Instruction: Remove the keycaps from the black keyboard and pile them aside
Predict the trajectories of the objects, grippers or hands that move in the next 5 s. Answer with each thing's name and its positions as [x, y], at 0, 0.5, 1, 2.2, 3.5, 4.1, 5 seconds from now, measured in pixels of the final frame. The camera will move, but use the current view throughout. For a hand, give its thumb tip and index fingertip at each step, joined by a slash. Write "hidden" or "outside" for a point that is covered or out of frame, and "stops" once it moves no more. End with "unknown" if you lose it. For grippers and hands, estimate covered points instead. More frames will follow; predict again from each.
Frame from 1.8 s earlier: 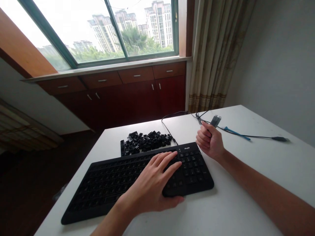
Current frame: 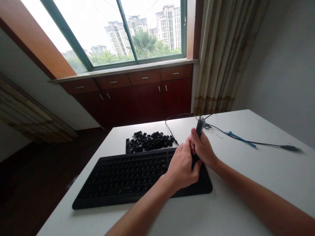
dark gray keycap puller with brush: [199, 130] [194, 128] [211, 129] [213, 126] [205, 132] [201, 134] [206, 128]
left hand: [200, 163]/[196, 140] [207, 152]/[197, 140] [212, 158]/[200, 144] [197, 156]/[199, 151] [198, 160]/[199, 152] stops
right hand: [193, 129]/[194, 143] [188, 127]/[192, 139] [207, 126]/[201, 142] [205, 120]/[209, 136] [195, 127]/[200, 144] [191, 132]/[197, 147] [195, 123]/[204, 140]

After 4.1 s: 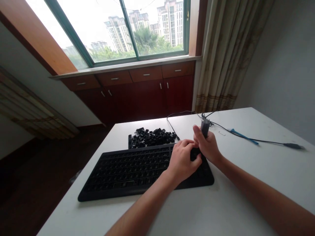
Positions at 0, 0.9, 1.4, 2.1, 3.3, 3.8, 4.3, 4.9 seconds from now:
dark gray keycap puller with brush: [204, 130] [209, 124] [215, 129] [209, 122] [202, 125] [199, 124] [209, 127] [209, 129]
left hand: [199, 155]/[200, 149] [200, 155]/[201, 148] [200, 155]/[201, 148] [200, 155]/[200, 148] [199, 155]/[198, 149] [199, 156]/[193, 144] [205, 164]/[200, 148] [205, 163]/[200, 147]
right hand: [194, 128]/[200, 143] [198, 119]/[206, 136] [203, 124]/[206, 141] [201, 118]/[205, 135] [193, 122]/[197, 140] [192, 119]/[192, 134] [200, 123]/[206, 135] [196, 134]/[208, 144]

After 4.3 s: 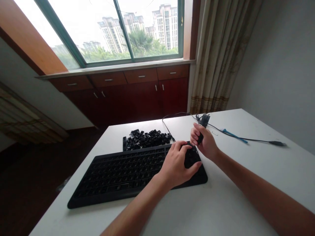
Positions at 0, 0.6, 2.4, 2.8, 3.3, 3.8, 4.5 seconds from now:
dark gray keycap puller with brush: [203, 127] [203, 130] [210, 147] [208, 140] [211, 130] [208, 127] [214, 128]
left hand: [199, 163]/[195, 148] [199, 163]/[194, 147] [220, 172]/[204, 150] [213, 161]/[197, 152] [197, 162]/[197, 157] [165, 136]/[167, 134] [193, 156]/[196, 149]
right hand: [194, 124]/[200, 136] [190, 135]/[202, 144] [196, 144]/[201, 157] [194, 137]/[197, 153] [206, 120]/[204, 134] [199, 124]/[202, 129] [201, 124]/[207, 136]

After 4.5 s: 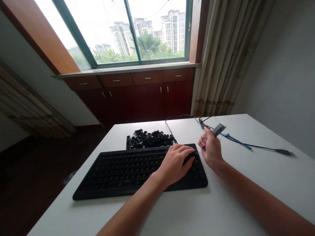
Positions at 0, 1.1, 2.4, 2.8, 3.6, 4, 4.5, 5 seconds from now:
dark gray keycap puller with brush: [217, 132] [194, 137] [196, 131] [186, 131] [194, 126] [206, 126] [205, 129] [202, 128]
left hand: [195, 158]/[197, 152] [184, 150]/[186, 146] [184, 150]/[187, 142] [186, 143]/[184, 134] [207, 157]/[193, 142] [196, 154]/[197, 146] [173, 142]/[176, 140] [187, 154]/[190, 151]
right hand: [204, 127]/[209, 140] [184, 137]/[189, 146] [187, 132]/[191, 135] [180, 135]/[184, 138] [187, 126]/[189, 134] [202, 121]/[200, 131] [198, 126]/[201, 135] [192, 125]/[200, 138]

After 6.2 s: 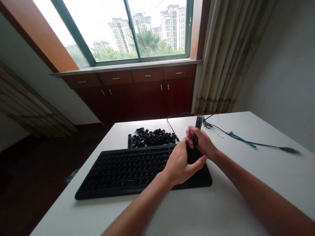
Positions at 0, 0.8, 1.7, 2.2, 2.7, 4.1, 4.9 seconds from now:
dark gray keycap puller with brush: [197, 128] [196, 131] [196, 128] [199, 125] [196, 127] [191, 127] [208, 125]
left hand: [205, 157]/[195, 141] [210, 167]/[196, 139] [177, 140]/[171, 146] [182, 142]/[182, 147] [183, 148]/[188, 144] [192, 144]/[191, 142] [193, 163]/[191, 148]
right hand: [188, 126]/[191, 140] [197, 130]/[190, 142] [194, 124]/[190, 133] [196, 123]/[193, 133] [192, 127]/[191, 135] [184, 130]/[185, 139] [205, 123]/[200, 135]

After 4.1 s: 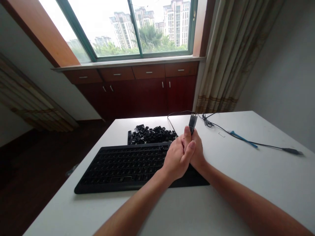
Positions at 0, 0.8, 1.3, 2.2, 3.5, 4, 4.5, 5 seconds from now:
dark gray keycap puller with brush: [192, 125] [209, 124] [204, 124] [203, 123] [194, 123] [193, 123] [180, 125] [189, 122]
left hand: [192, 142]/[191, 140] [193, 162]/[191, 146] [177, 147]/[172, 148] [170, 154]/[173, 153] [175, 151]/[185, 151] [174, 150]/[184, 151] [182, 140]/[180, 130] [197, 152]/[182, 132]
right hand: [185, 128]/[185, 137] [206, 121]/[200, 133] [201, 123]/[198, 135] [199, 123]/[196, 133] [191, 121]/[188, 132] [188, 122]/[187, 132] [176, 130]/[176, 138] [188, 122]/[184, 135]

